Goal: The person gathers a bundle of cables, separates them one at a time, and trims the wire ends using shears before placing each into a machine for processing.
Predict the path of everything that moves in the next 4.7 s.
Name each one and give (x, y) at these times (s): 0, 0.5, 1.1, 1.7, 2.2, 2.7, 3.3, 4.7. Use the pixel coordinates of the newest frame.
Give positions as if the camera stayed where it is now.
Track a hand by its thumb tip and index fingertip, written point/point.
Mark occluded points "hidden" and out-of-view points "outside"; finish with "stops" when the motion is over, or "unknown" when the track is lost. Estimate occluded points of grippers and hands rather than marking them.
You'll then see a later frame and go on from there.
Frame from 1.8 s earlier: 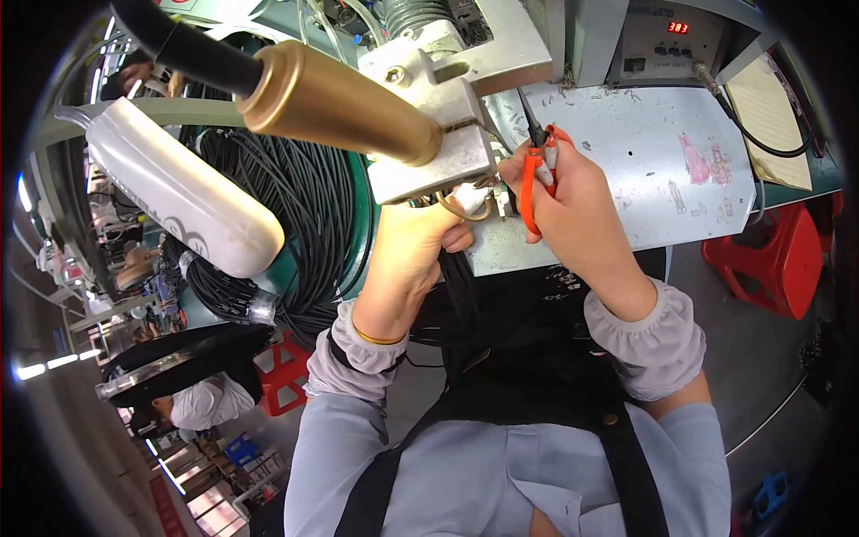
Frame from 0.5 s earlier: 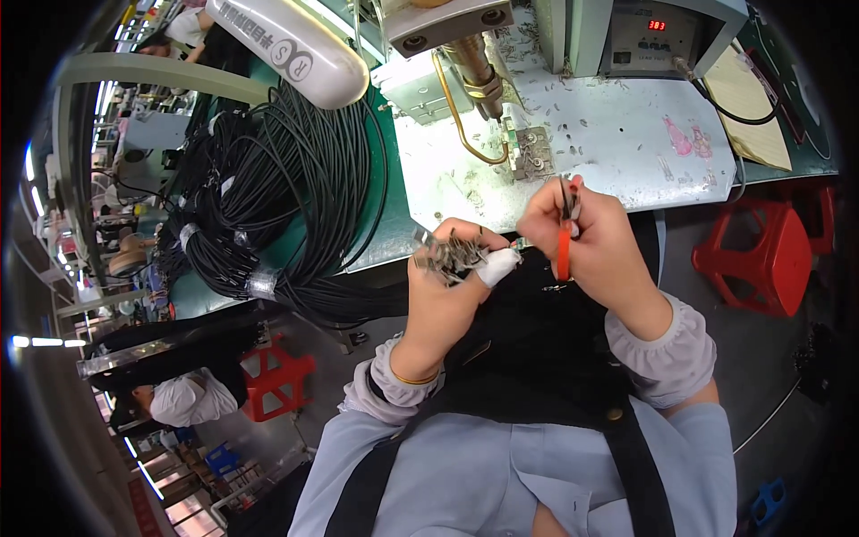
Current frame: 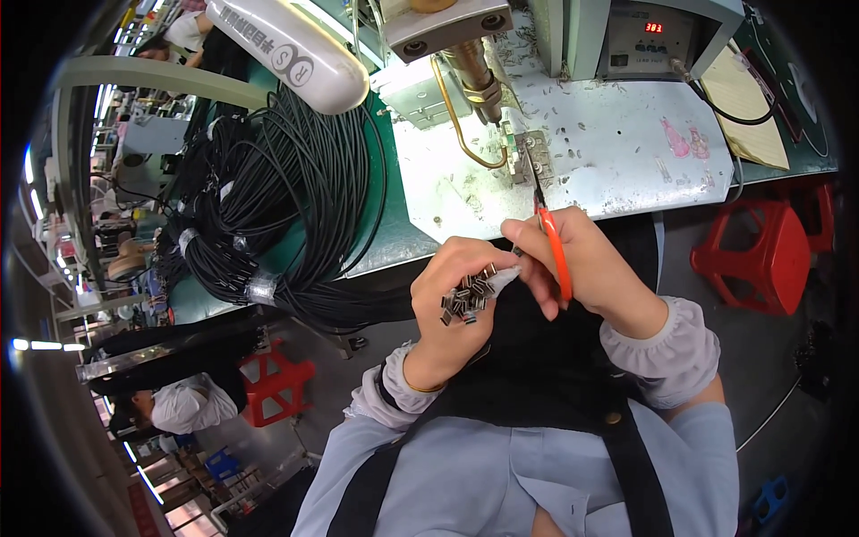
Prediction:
orange-handled shears: (546, 222) (550, 234) (540, 300) (560, 277) (538, 288) (531, 283) (544, 137) (564, 228)
bundle of black cables with metal connectors: (467, 295) (435, 259) (448, 264) (449, 294) (428, 288) (431, 275) (445, 152) (454, 255)
left hand: (501, 270)/(501, 258) (486, 264)/(476, 250) (493, 276)/(487, 263) (501, 283)/(489, 263) (486, 282)/(478, 266) (483, 267)/(476, 254) (484, 158)/(486, 156) (500, 254)/(506, 232)
right hand: (508, 233)/(527, 272) (503, 259)/(509, 269) (525, 266)/(521, 259) (517, 282)/(523, 259) (511, 298)/(535, 283) (511, 284)/(538, 291) (519, 145)/(523, 150) (536, 209)/(539, 211)

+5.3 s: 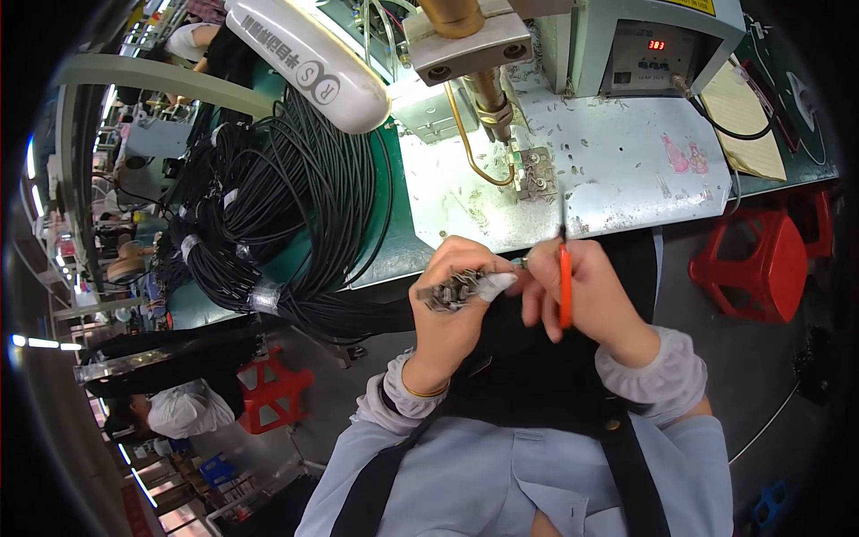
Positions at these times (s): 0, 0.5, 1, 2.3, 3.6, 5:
orange-handled shears: (565, 262) (562, 305) (552, 309) (583, 207) (615, 192) (558, 308)
bundle of black cables with metal connectors: (452, 290) (444, 270) (456, 281) (449, 171) (437, 240) (467, 304)
left hand: (506, 270)/(493, 265) (501, 281)/(495, 267) (506, 280)/(501, 264) (493, 179)/(492, 173) (492, 233)/(491, 225) (510, 285)/(504, 268)
right hand: (528, 269)/(528, 280) (542, 273)/(527, 262) (542, 271)/(530, 260) (550, 204)/(558, 218) (576, 187)/(588, 187) (536, 283)/(532, 264)

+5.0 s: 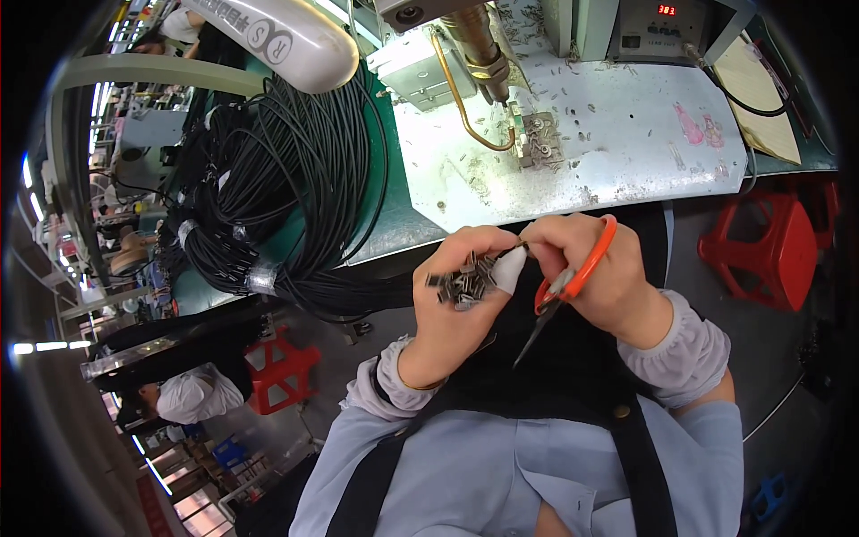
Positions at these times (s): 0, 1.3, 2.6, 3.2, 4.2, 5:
orange-handled shears: (564, 286) (591, 210) (589, 155) (578, 210) (567, 260) (560, 257)
bundle of black cables with metal connectors: (466, 281) (443, 156) (428, 190) (455, 255) (454, 221) (457, 232)
left hand: (512, 260)/(506, 242) (488, 167)/(489, 160) (491, 191)/(496, 175) (505, 245)/(504, 226) (499, 234)/(499, 223) (516, 237)/(508, 219)
right hand: (540, 258)/(536, 238) (551, 202)/(558, 223) (547, 153)/(558, 160) (537, 212)/(546, 244) (542, 229)/(528, 214) (542, 232)/(544, 220)

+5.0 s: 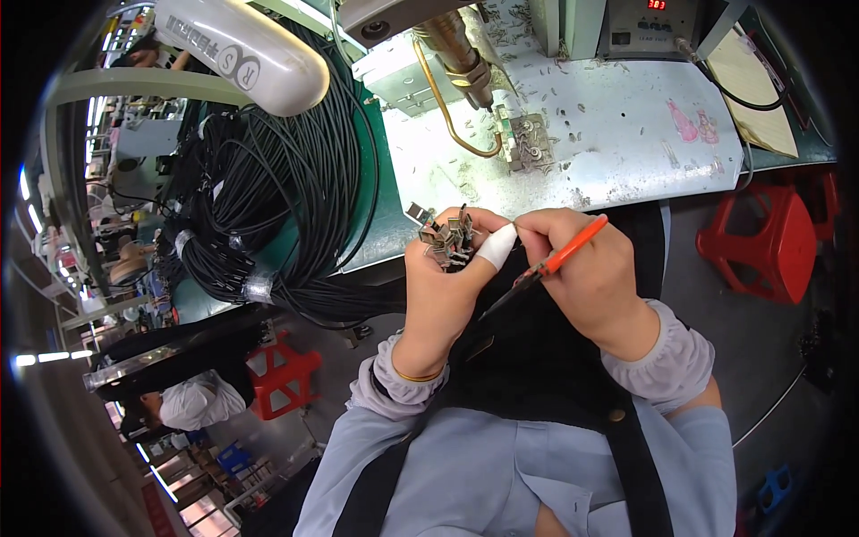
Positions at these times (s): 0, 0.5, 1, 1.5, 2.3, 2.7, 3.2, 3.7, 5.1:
orange-handled shears: (550, 262) (577, 255) (543, 272) (565, 141) (545, 122) (623, 161) (568, 239) (555, 221) (565, 298)
bundle of black cables with metal connectors: (447, 239) (449, 249) (439, 263) (430, 144) (429, 141) (418, 208) (472, 256) (465, 276) (433, 241)
left hand: (506, 242)/(497, 224) (509, 251)/(501, 235) (502, 250)/(496, 232) (480, 146)/(478, 140) (484, 146)/(477, 143) (477, 203)/(481, 181) (518, 267)/(517, 254) (513, 264)/(509, 238) (487, 262)/(496, 242)
right hand: (532, 236)/(533, 225) (536, 241)/(538, 240) (521, 278)/(557, 274) (535, 150)/(545, 161) (524, 133)/(521, 135) (569, 153)/(572, 160) (525, 238)/(520, 218) (528, 221)/(543, 237) (535, 264)/(521, 241)

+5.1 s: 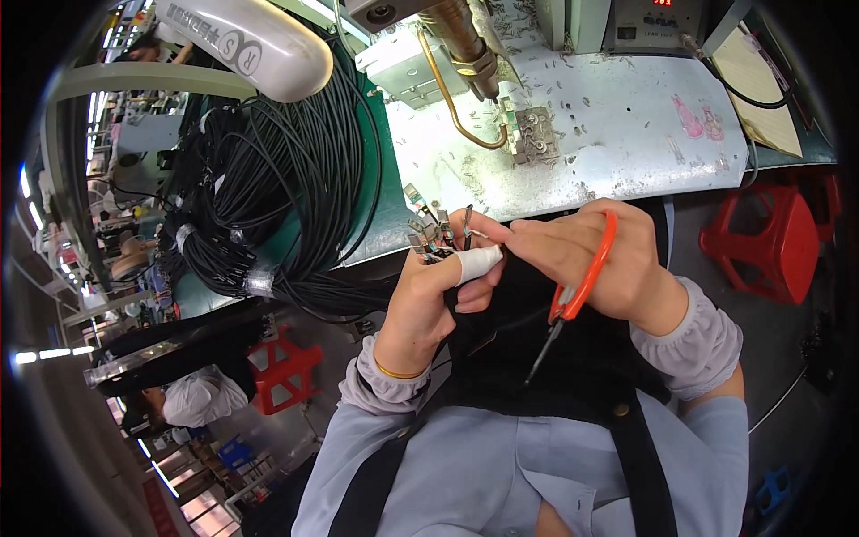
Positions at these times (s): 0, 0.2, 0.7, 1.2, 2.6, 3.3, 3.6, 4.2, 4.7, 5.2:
orange-handled shears: (570, 293) (586, 278) (586, 254) (565, 269) (547, 114) (567, 139) (576, 200) (565, 226) (561, 286) (570, 292)
bundle of black cables with metal connectors: (438, 234) (449, 232) (461, 259) (446, 280) (435, 136) (433, 158) (458, 238) (462, 291) (442, 231) (449, 236)
left hand: (492, 255)/(502, 235) (505, 255)/(509, 236) (518, 255)/(505, 232) (509, 262)/(500, 237) (486, 133)/(476, 135) (481, 158)/(487, 153) (499, 235)/(508, 213) (487, 270)/(511, 247) (494, 251)/(486, 240) (507, 261)/(502, 247)
right hand: (541, 258)/(527, 234) (545, 250)/(540, 229) (539, 242)/(542, 234) (536, 279)/(562, 264) (527, 122)/(523, 128) (535, 142)/(538, 153) (528, 205)/(542, 207) (521, 219)/(538, 269) (528, 248)/(518, 227) (546, 256)/(531, 239)

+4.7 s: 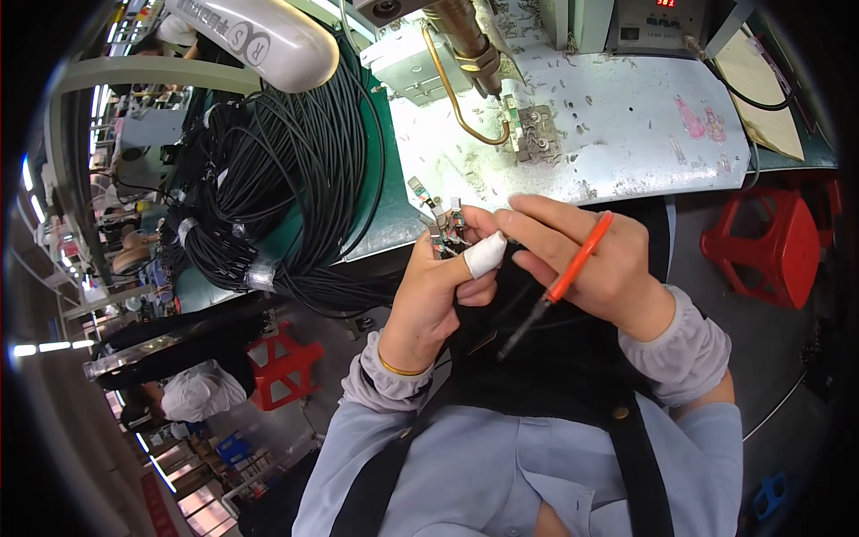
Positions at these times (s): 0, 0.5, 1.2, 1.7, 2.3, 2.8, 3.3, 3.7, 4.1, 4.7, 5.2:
orange-handled shears: (562, 282) (571, 288) (597, 245) (568, 269) (542, 264) (548, 238) (562, 249) (557, 110) (551, 114) (549, 123) (590, 156)
bundle of black cables with metal connectors: (444, 226) (451, 231) (446, 246) (432, 246) (435, 250) (452, 199) (445, 196) (440, 129) (436, 124) (439, 148) (424, 172)
left hand: (496, 246)/(488, 235) (509, 256)/(504, 243) (506, 249)/(499, 231) (500, 249)/(493, 230) (503, 245)/(496, 224) (519, 205)/(514, 189) (500, 198)/(497, 183) (491, 132)/(490, 125) (487, 128)/(480, 129) (485, 136)/(478, 136) (479, 170)/(494, 158)
right hand: (530, 244)/(521, 223) (548, 253)/(533, 234) (535, 237)/(532, 228) (534, 272)/(558, 256) (523, 267)/(554, 268) (520, 250)/(562, 252) (533, 239)/(550, 246) (535, 116)/(540, 122) (521, 123)/(530, 126) (522, 133)/(533, 135) (554, 149)/(561, 155)

